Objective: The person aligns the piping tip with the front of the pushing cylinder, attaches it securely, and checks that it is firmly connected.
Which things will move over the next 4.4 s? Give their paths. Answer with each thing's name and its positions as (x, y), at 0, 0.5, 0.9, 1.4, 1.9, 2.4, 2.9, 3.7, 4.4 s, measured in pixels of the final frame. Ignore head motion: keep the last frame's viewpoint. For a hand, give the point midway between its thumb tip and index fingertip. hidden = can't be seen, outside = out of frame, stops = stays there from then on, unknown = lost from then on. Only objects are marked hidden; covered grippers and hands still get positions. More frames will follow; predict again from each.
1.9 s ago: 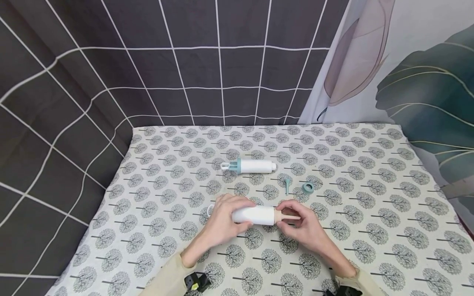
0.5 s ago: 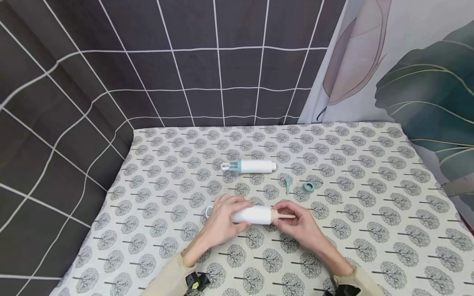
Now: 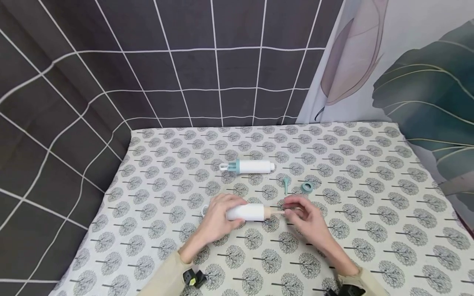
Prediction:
left hand: (248, 214) (246, 212) (245, 210) (246, 212) (247, 215) (251, 201) (266, 186) (281, 183) (286, 182)
right hand: (288, 209) (292, 207) (293, 207) (292, 207) (293, 207) (297, 206) (303, 201) (314, 191) (315, 189)

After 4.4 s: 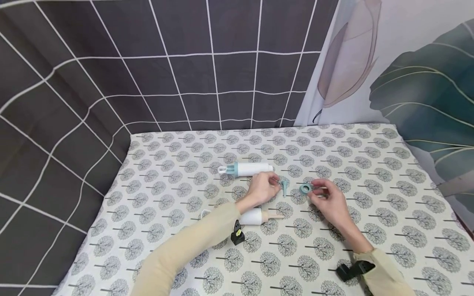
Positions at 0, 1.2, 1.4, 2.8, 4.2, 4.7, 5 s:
teal coupler ring: (305, 189) (306, 189) (306, 189) (306, 190) (295, 190) (289, 189) (286, 189)
left hand: (284, 184) (290, 183) (290, 184) (283, 188) (276, 186) stops
right hand: (313, 190) (309, 189) (309, 188) (309, 192) (299, 192) (294, 194) (291, 194)

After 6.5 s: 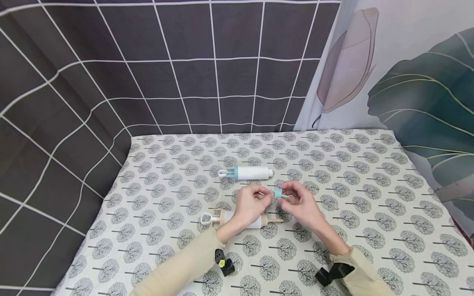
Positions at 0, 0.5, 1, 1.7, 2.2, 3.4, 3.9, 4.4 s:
slender teal piping tip: (279, 194) (282, 197) (284, 198) (285, 198) (286, 197) stops
left hand: (276, 196) (276, 197) (277, 199) (278, 200) (278, 200) (246, 170) stops

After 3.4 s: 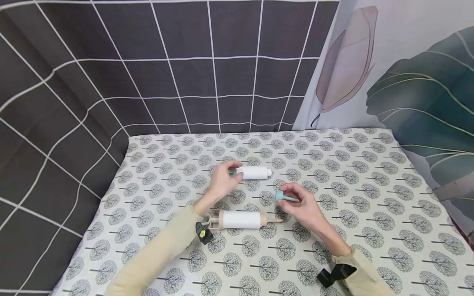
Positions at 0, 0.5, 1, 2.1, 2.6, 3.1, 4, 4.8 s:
white and teal piping cylinder: (246, 173) (246, 173) (246, 173) (245, 174) (243, 176) (242, 189) (244, 195) (244, 196)
left hand: (245, 170) (243, 168) (245, 170) (245, 173) (243, 177) (241, 189) (241, 196) (242, 197)

